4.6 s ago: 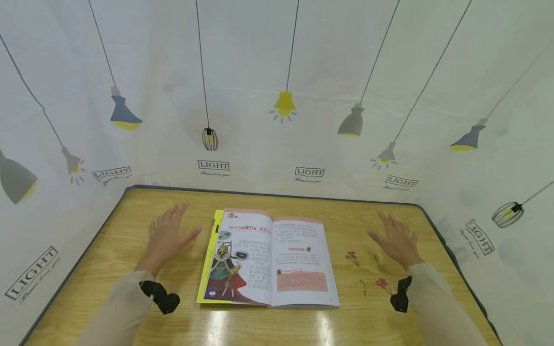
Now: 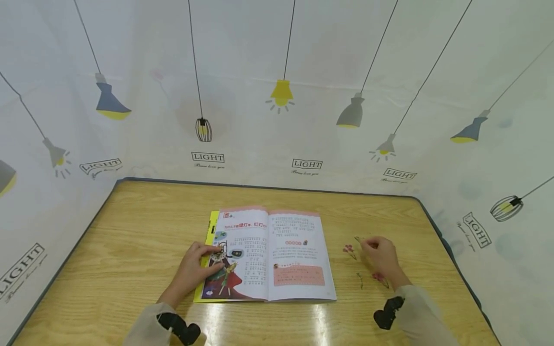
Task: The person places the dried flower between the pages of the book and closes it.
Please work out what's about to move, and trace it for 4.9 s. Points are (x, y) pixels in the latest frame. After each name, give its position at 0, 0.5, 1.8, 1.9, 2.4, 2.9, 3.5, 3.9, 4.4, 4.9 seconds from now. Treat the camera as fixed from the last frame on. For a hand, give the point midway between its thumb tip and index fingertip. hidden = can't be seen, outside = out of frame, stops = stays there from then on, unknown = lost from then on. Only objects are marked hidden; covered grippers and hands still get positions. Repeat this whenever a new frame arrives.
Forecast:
green dried flower sprig: (359, 240) (343, 235) (304, 243) (303, 243) (306, 243) (304, 246) (301, 249) (294, 248) (287, 245) (286, 243)
right hand: (360, 240) (344, 236) (309, 238) (307, 238) (313, 242) (309, 248) (308, 250) (302, 251) (289, 250) (288, 244)

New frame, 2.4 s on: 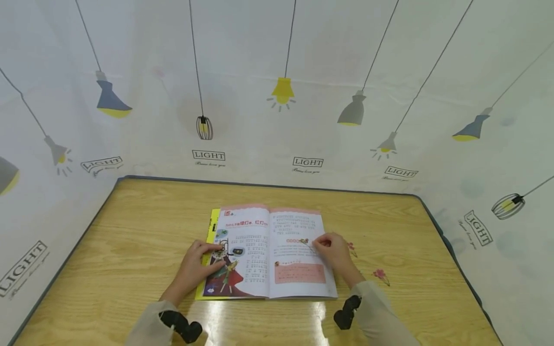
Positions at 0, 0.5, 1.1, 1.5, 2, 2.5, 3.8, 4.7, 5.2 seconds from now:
green dried flower sprig: (307, 241) (305, 245) (302, 247) (294, 246) (288, 243) (287, 242) (271, 246) stops
right hand: (314, 240) (310, 246) (309, 248) (303, 249) (290, 248) (289, 242) (279, 241) (319, 240) (321, 240)

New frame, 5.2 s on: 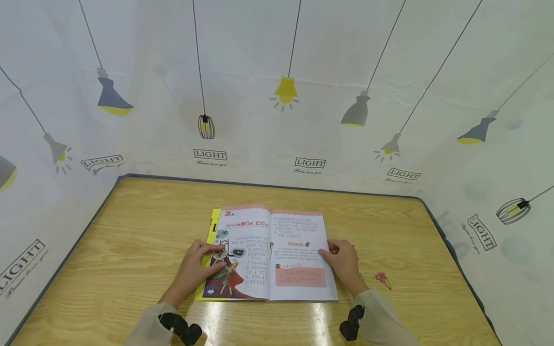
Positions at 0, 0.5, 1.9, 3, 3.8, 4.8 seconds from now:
left hand: (228, 251) (229, 251) (229, 251) (247, 209) (268, 194) (252, 198)
right hand: (322, 242) (323, 240) (323, 229) (287, 213) (264, 213) (253, 217)

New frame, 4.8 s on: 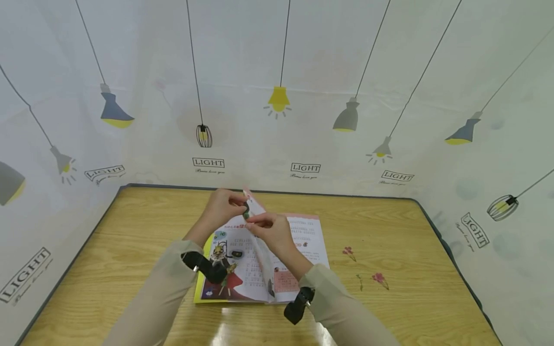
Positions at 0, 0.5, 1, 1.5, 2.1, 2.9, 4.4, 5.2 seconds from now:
pink dried flower: (349, 253) (349, 253) (349, 253) (349, 253) (349, 253) (348, 251) (346, 251) (337, 244)
left hand: (249, 202) (236, 208) (225, 216) (222, 220) (223, 225) (222, 230) stops
right hand: (250, 220) (270, 223) (306, 226) (337, 233) (364, 247) (351, 252) (351, 254) (343, 247)

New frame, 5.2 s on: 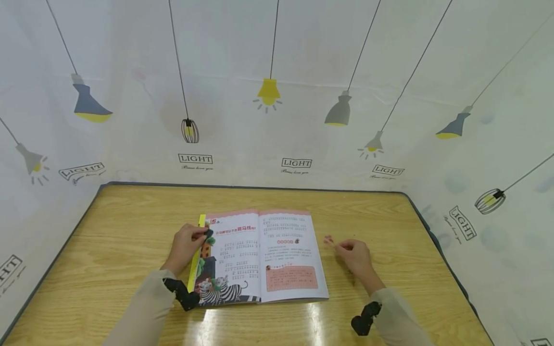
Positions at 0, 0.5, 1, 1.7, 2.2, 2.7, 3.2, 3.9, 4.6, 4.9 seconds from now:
pink dried flower: (330, 241) (309, 239) (289, 239) (270, 236) (268, 237) (265, 240) stops
right hand: (335, 243) (314, 243) (297, 242) (277, 239) (275, 241) (272, 243) (271, 243) (278, 243) (309, 242) (314, 243)

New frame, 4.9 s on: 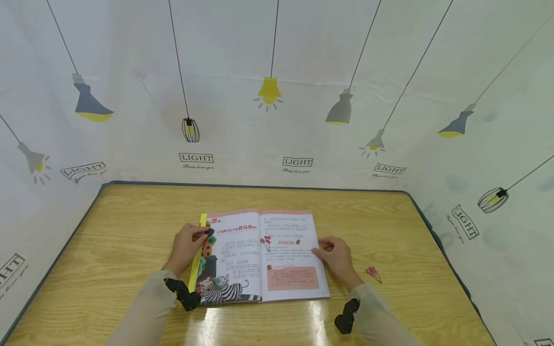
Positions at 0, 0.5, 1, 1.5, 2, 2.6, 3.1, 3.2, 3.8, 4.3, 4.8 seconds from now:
left hand: (213, 229) (213, 229) (213, 229) (213, 229) (213, 229) (213, 229) (213, 228) (213, 229) (215, 223) (237, 198) (242, 201)
right hand: (315, 242) (314, 240) (315, 238) (315, 239) (316, 234) (310, 225) (294, 217) (290, 216) (264, 214) (252, 216) (241, 220)

